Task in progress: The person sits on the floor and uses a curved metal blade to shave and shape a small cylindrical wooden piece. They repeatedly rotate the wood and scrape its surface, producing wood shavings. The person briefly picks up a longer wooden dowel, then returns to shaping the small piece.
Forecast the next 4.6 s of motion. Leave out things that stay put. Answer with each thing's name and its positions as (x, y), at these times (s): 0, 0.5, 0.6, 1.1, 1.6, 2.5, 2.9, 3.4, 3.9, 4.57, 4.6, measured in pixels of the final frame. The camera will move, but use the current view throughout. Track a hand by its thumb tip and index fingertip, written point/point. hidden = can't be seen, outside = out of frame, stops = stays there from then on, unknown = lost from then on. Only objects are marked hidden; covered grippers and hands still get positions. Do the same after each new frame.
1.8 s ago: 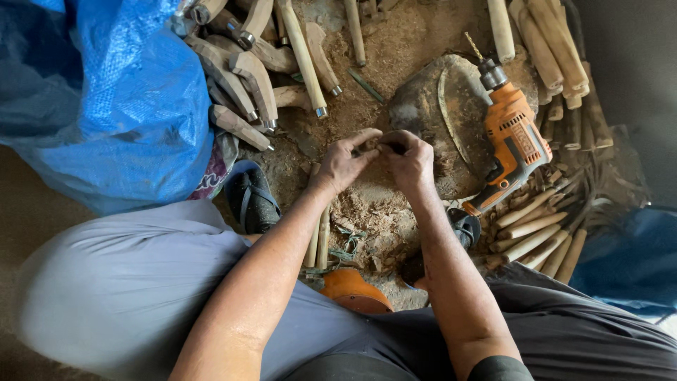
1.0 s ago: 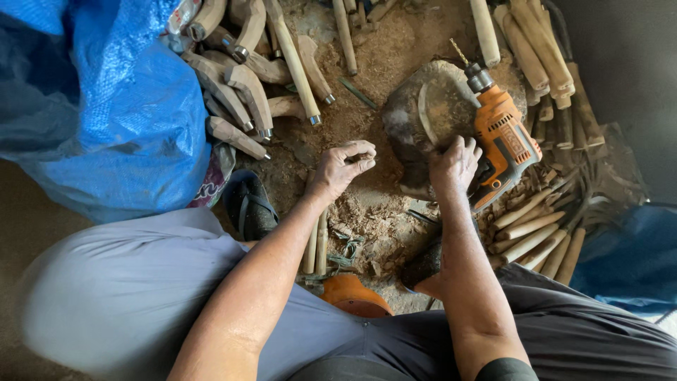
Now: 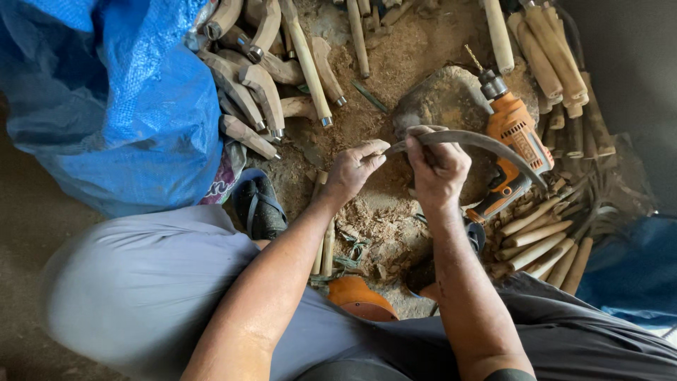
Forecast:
curved metal sickle blade: (476, 139) (442, 144) (447, 147) (454, 156) (477, 146) (442, 153) (439, 154) (452, 153) (450, 158) (445, 159) (440, 157)
right hand: (411, 135)/(411, 130) (398, 138)/(396, 137) (400, 141)/(398, 140) (400, 145)/(399, 140) (417, 137)/(417, 134) (393, 147)/(392, 145) (386, 152)/(386, 150) (391, 148)/(392, 148) (389, 150)/(388, 148) stops

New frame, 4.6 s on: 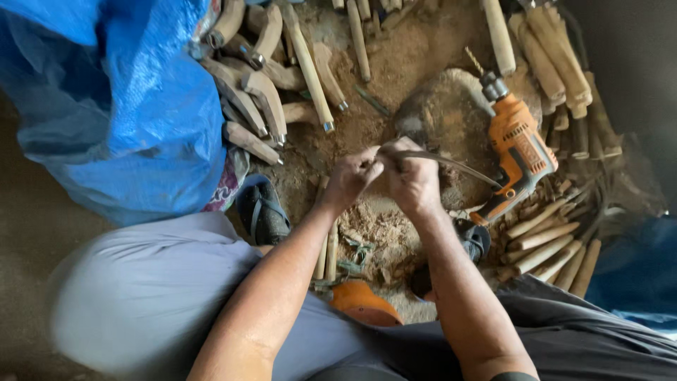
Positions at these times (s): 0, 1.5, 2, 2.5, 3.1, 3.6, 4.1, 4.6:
curved metal sickle blade: (436, 158) (437, 147) (436, 151) (461, 151) (437, 149) (455, 148) (447, 150) (459, 148)

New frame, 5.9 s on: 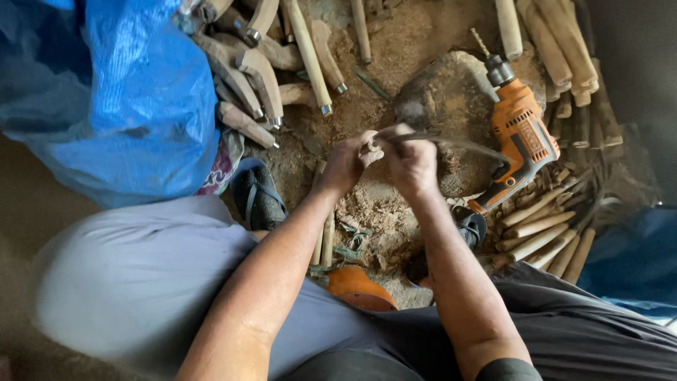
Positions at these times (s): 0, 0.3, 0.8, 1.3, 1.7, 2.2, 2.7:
curved metal sickle blade: (439, 139) (458, 141) (438, 137) (437, 140) (434, 138) (478, 91) (460, 114)
cylindrical wooden handle with drilled end: (370, 149) (373, 147) (370, 148) (368, 148) (369, 146) (370, 154) (367, 179)
left hand: (381, 153)/(384, 138) (382, 150)/(383, 137) (379, 148)/(388, 135) (378, 147)/(387, 137) (376, 146)/(379, 139) (385, 144)/(382, 117) (386, 141)/(384, 136)
right hand: (383, 136)/(380, 137) (388, 136)/(385, 137) (386, 132)/(382, 135) (382, 136)/(378, 136) (380, 136)/(375, 137) (466, 134)/(476, 126) (456, 161)/(471, 148)

